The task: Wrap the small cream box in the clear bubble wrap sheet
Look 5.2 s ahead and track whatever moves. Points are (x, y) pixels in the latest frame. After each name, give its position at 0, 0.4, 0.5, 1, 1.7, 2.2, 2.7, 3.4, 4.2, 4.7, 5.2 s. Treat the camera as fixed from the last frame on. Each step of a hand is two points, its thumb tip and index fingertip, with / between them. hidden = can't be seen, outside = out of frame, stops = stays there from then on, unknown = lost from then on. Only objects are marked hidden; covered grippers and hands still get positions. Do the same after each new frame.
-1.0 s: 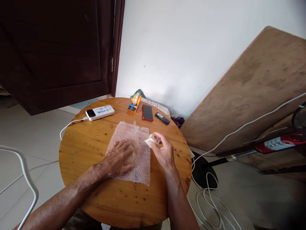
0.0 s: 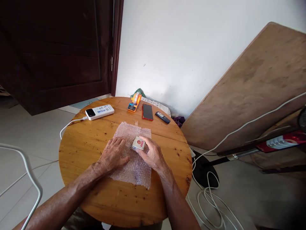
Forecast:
small cream box with red logo: (139, 144) (137, 146) (136, 146) (136, 146) (136, 146) (136, 146) (136, 146) (136, 146) (136, 146) (136, 147) (134, 150)
clear bubble wrap sheet: (131, 154) (131, 154) (131, 154) (131, 154) (131, 154) (132, 152) (131, 143) (132, 139) (132, 148) (130, 149) (129, 150)
left hand: (127, 156)/(128, 139) (127, 156)/(129, 141) (127, 156)/(129, 140) (127, 156)/(130, 141) (124, 146)/(127, 141) (129, 148)/(131, 144) (131, 153)/(132, 145) (125, 143)/(125, 147) (129, 151)/(126, 159) unknown
right hand: (139, 149)/(137, 138) (138, 152)/(135, 139) (138, 152)/(134, 138) (137, 151)/(133, 139) (128, 178)/(127, 167) (131, 177)/(129, 177) (141, 157)/(138, 162) (141, 138)/(140, 140) (149, 138)/(144, 141) (137, 154)/(135, 140) (140, 156)/(138, 142)

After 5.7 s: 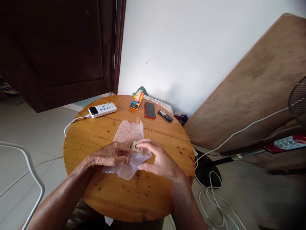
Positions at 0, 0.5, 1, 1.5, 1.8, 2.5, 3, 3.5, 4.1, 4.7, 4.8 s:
clear bubble wrap sheet: (128, 149) (127, 149) (135, 143) (136, 141) (136, 140) (136, 140) (135, 138) stops
left hand: (129, 161)/(132, 160) (130, 163)/(132, 163) (130, 159)/(131, 152) (128, 145)/(127, 145) (127, 145)/(125, 147) (134, 148)/(136, 148) (134, 147)/(137, 147) (129, 144)/(129, 143) (119, 138)/(116, 138) (120, 140)/(119, 131) (119, 139)/(118, 130)
right hand: (138, 166)/(135, 149) (139, 163)/(138, 166) (152, 151)/(153, 155) (150, 144)/(152, 150) (147, 145)/(148, 148) (148, 146)/(147, 148) (142, 148)/(139, 148) (139, 153)/(138, 147) stops

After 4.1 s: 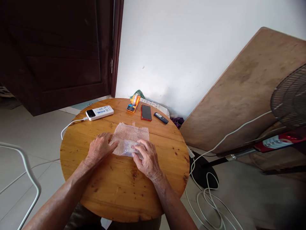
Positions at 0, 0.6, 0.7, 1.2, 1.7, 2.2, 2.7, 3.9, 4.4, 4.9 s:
left hand: (116, 140)/(113, 139) (116, 141)/(115, 132) (116, 140)/(114, 132) (115, 139)/(116, 137) (120, 146)/(125, 144) (115, 142)/(116, 134) (112, 144)/(115, 136) (119, 144)/(114, 146) (120, 144)/(114, 148) (122, 143)/(117, 146)

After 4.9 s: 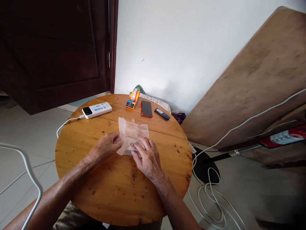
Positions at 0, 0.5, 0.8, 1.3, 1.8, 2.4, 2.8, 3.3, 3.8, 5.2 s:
left hand: (121, 141)/(115, 145) (123, 141)/(121, 143) (130, 143)/(130, 144) (131, 149)/(133, 147) (131, 148)/(135, 146) (132, 149)/(136, 147) (132, 150)/(136, 143) (131, 148)/(135, 140) (132, 147)/(135, 145) (132, 148)/(137, 137)
right hand: (134, 151)/(131, 146) (136, 150)/(128, 144) (135, 153)/(129, 143) (145, 149)/(141, 141) (146, 145)/(147, 142) (141, 142)/(143, 135) (141, 147)/(139, 136) (138, 154)/(137, 134) (146, 139)/(146, 138) (143, 144)/(143, 146)

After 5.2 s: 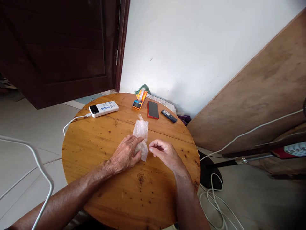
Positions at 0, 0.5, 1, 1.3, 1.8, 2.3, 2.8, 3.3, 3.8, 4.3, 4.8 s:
small cream box with red logo: hidden hidden hidden hidden hidden hidden hidden (140, 156) (138, 160) (140, 162) (141, 163)
clear bubble wrap sheet: (141, 141) (140, 139) (140, 140) (140, 139) (143, 145) (140, 154) (139, 155) (139, 154) (139, 156) (140, 158) (142, 158)
left hand: (138, 151)/(144, 140) (144, 153)/(145, 146) (141, 152)/(144, 147) (141, 151)/(144, 148) (140, 151)/(140, 142) (137, 151)/(137, 150) (131, 155)/(137, 151) (137, 150)/(134, 150) (141, 157)/(141, 139) (142, 161)/(143, 138) (142, 163)/(144, 139)
right hand: (151, 148)/(150, 149) (144, 148)/(143, 151) (149, 142)/(147, 141) (143, 134)/(143, 133) (147, 147)/(142, 145) (142, 160)/(139, 149) (145, 156)/(137, 149) (138, 163)/(142, 145) (145, 153)/(146, 142) (149, 152)/(146, 152) (154, 152)/(144, 148)

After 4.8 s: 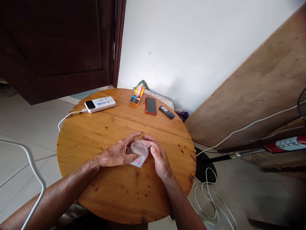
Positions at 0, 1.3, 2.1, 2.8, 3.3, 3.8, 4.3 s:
small cream box with red logo: (138, 158) (136, 156) (141, 164) (139, 162) (138, 159) (137, 158) (136, 157)
left hand: (139, 158)/(142, 134) (140, 152)/(138, 134) (140, 162)/(144, 137) (139, 159)/(145, 148) (139, 154)/(141, 149) (139, 153)/(139, 150) (139, 151)/(138, 150)
right hand: (151, 147)/(141, 143) (140, 153)/(140, 145) (144, 146)/(142, 148) (147, 145)/(145, 146) (145, 149)/(142, 149) (144, 150)/(139, 150) (143, 152)/(137, 150)

